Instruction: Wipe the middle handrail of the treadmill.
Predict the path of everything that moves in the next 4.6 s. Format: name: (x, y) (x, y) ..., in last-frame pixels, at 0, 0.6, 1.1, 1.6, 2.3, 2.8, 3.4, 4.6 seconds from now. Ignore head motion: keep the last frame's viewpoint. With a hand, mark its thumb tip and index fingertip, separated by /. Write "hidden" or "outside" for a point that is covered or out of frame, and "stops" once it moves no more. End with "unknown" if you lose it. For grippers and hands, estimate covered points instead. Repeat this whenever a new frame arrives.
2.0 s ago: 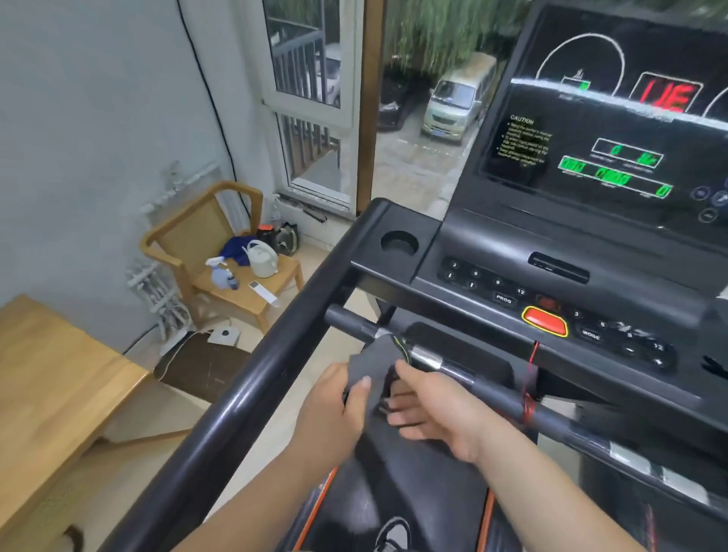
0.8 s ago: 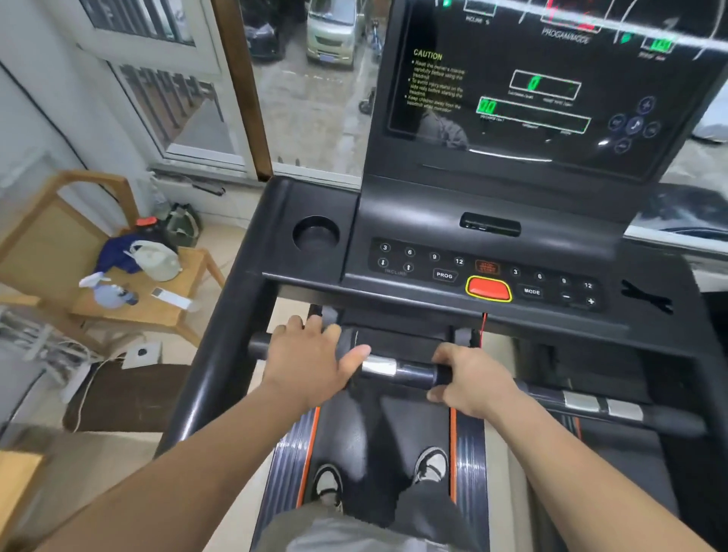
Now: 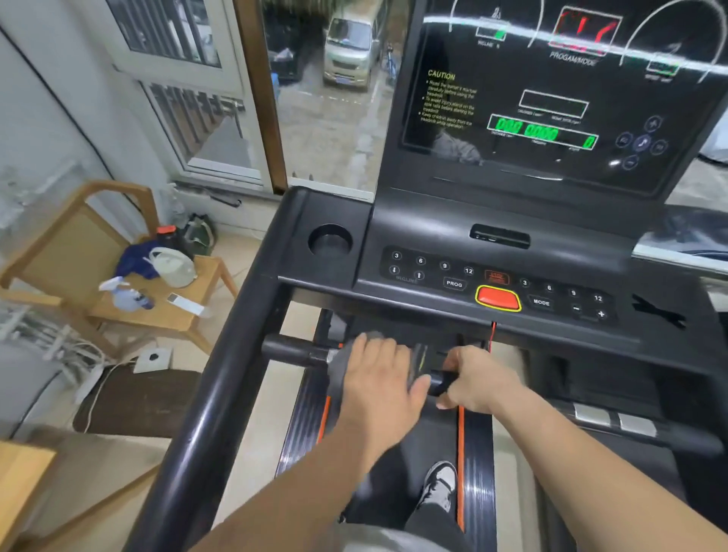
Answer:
gray and green cleaning cloth: (379, 357) (387, 356) (353, 362) (314, 338) (328, 351) (327, 345) (381, 354) (443, 370)
left hand: (417, 376)/(394, 364) (426, 392)/(414, 361) (404, 369)/(388, 359) (305, 359)/(304, 341) (337, 318)/(322, 338) (344, 385)/(337, 354) (407, 402)/(395, 370) (473, 403)/(460, 368)
right hand: (435, 406)/(450, 380) (436, 406)/(449, 381) (435, 405)/(445, 378) (382, 388)/(387, 362) (385, 383)/(391, 336) (449, 406)/(455, 373) (450, 401)/(454, 375) (504, 410)/(514, 385)

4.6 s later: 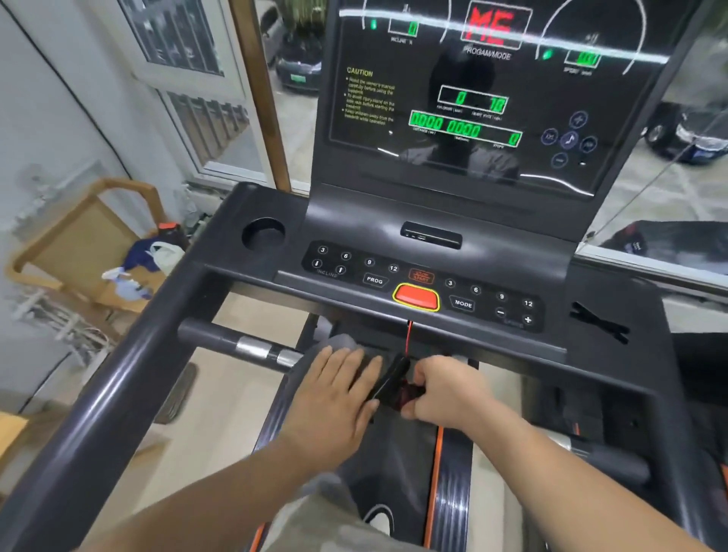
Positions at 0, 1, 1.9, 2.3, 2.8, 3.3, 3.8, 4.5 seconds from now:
gray and green cleaning cloth: (348, 364) (348, 399) (367, 366) (349, 359) (270, 385) (236, 365) (241, 364) (214, 350)
left hand: (371, 399)/(370, 364) (391, 351)/(369, 364) (379, 397)/(366, 369) (388, 380)/(361, 374) (237, 380)/(247, 386) (197, 345)/(221, 342) (195, 342)/(217, 346) (212, 338)/(229, 345)
right hand: (403, 409)/(417, 385) (399, 408)/(417, 385) (400, 406)/(416, 382) (399, 410)/(417, 389) (355, 378)/(349, 353) (338, 384)/(346, 368) stops

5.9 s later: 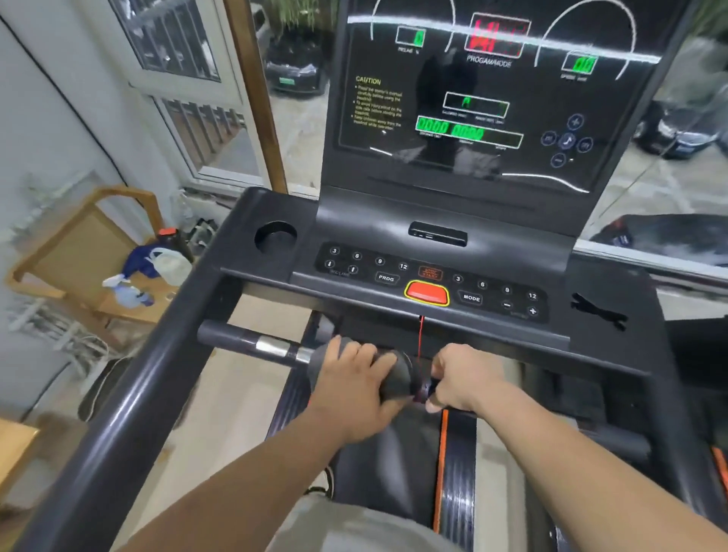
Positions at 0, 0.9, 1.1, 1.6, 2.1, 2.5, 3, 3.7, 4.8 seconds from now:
gray and green cleaning cloth: (373, 366) (381, 362) (377, 369) (357, 365) (323, 352) (262, 326) (273, 330) (360, 368) (463, 397)
left hand: (405, 400)/(386, 367) (401, 352)/(382, 362) (366, 423)/(379, 370) (347, 395)/(355, 368) (335, 376)/(331, 354) (247, 342)/(245, 337) (268, 347)/(263, 336) (397, 368)/(391, 365) (449, 479)/(473, 416)
right hand: (429, 409)/(441, 383) (426, 405)/(438, 377) (425, 404)/(437, 375) (400, 371)/(388, 334) (362, 388)/(370, 372) (356, 391)/(364, 369) (356, 384)/(363, 360) (488, 411)/(475, 396) (535, 416)/(535, 420)

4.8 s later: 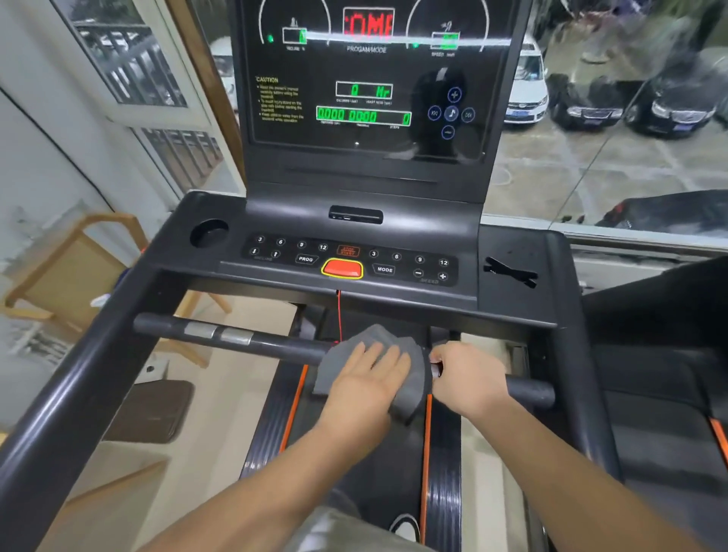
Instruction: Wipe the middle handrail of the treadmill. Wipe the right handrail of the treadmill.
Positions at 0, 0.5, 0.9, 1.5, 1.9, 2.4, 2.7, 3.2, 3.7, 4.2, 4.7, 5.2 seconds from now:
gray and green cleaning cloth: (378, 362) (399, 342) (398, 362) (410, 359) (401, 362) (399, 358) (415, 335) (399, 437) (435, 413) (472, 429) (470, 414) (450, 379)
left hand: (361, 438)/(389, 379) (404, 345)/(397, 341) (390, 404)/(406, 374) (396, 371)/(397, 356) (394, 415)/(400, 375) (401, 413)/(407, 382) (411, 336)/(405, 336) (388, 419)/(386, 418) (430, 395)/(435, 384) (460, 405)/(468, 396) (466, 383)/(468, 383) (447, 425)/(458, 368)
right hand: (439, 371)/(437, 374) (420, 382)/(436, 367) (447, 373)/(444, 366) (427, 378)/(437, 366) (439, 375)/(442, 371) (440, 371)/(443, 369) (418, 379)/(435, 368) (429, 374)/(441, 369) (428, 372)/(431, 365) (484, 395)/(481, 388) (500, 376)/(492, 357) (564, 399)/(592, 392)

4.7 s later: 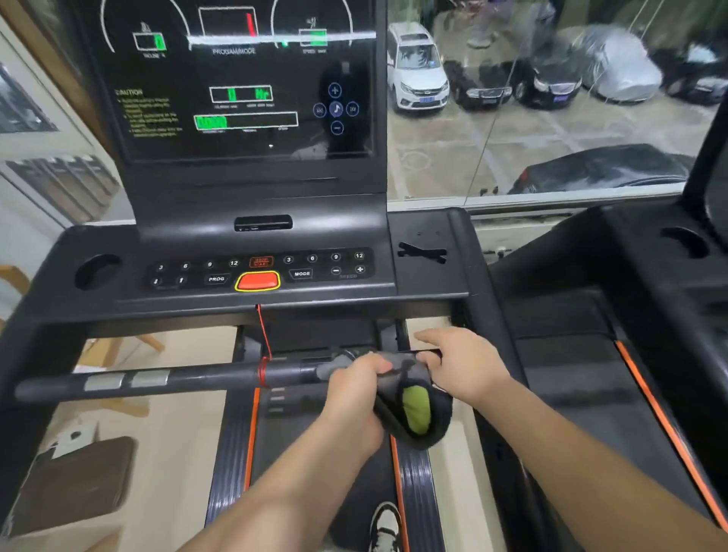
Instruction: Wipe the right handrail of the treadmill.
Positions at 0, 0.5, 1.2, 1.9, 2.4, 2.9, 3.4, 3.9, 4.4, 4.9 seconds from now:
gray and green cleaning cloth: (400, 396) (383, 367) (418, 368) (461, 344) (442, 362) (450, 351) (458, 354) (436, 355) (432, 316) (456, 369)
left hand: (392, 368)/(395, 367) (387, 411)/(389, 353) (411, 400)/(430, 342) (478, 371)/(464, 354) (452, 409)/(458, 355) (475, 371)/(444, 357) (428, 382)/(435, 374) (476, 358)/(450, 358) (445, 297)/(424, 312) (447, 415)/(446, 392)
right hand: (425, 352)/(416, 336) (482, 359)/(505, 347) (487, 355)/(506, 344) (498, 363)/(506, 351) (494, 355)/(505, 346) (493, 352)/(506, 343) (497, 355)/(507, 343) (491, 352)/(505, 340) (493, 349)/(507, 337) (492, 357)/(507, 346)

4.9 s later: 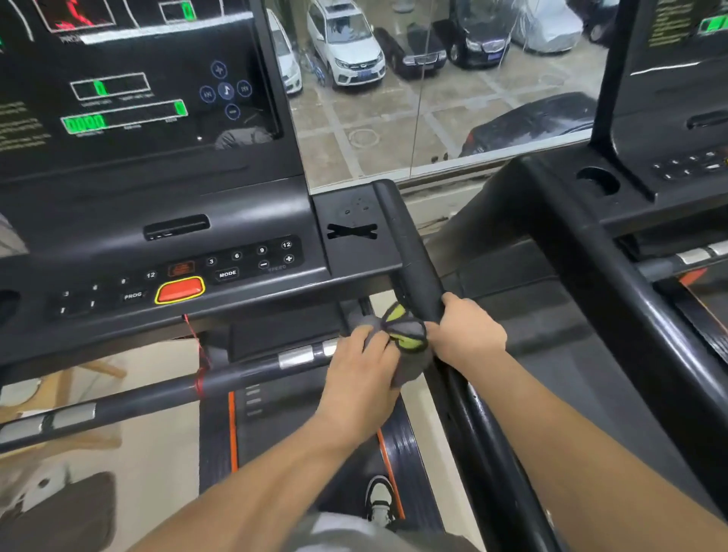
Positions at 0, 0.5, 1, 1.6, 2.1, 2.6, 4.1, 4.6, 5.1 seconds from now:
gray and green cleaning cloth: (396, 341) (340, 351) (346, 297) (371, 218) (378, 208) (373, 187) (368, 200) (381, 211) (376, 202)
left hand: (392, 388)/(390, 366) (335, 370)/(326, 362) (356, 312)/(347, 328) (373, 241)/(371, 201) (373, 230)/(374, 197) (377, 203)/(369, 181) (384, 229)/(375, 208) (381, 252)/(382, 229) (368, 223)/(368, 201)
right hand: (428, 323)/(442, 310) (382, 336)/(370, 325) (405, 277)/(397, 257) (391, 246)/(409, 234) (391, 246)/(410, 230) (391, 245)/(413, 228) (395, 238)/(406, 227) stops

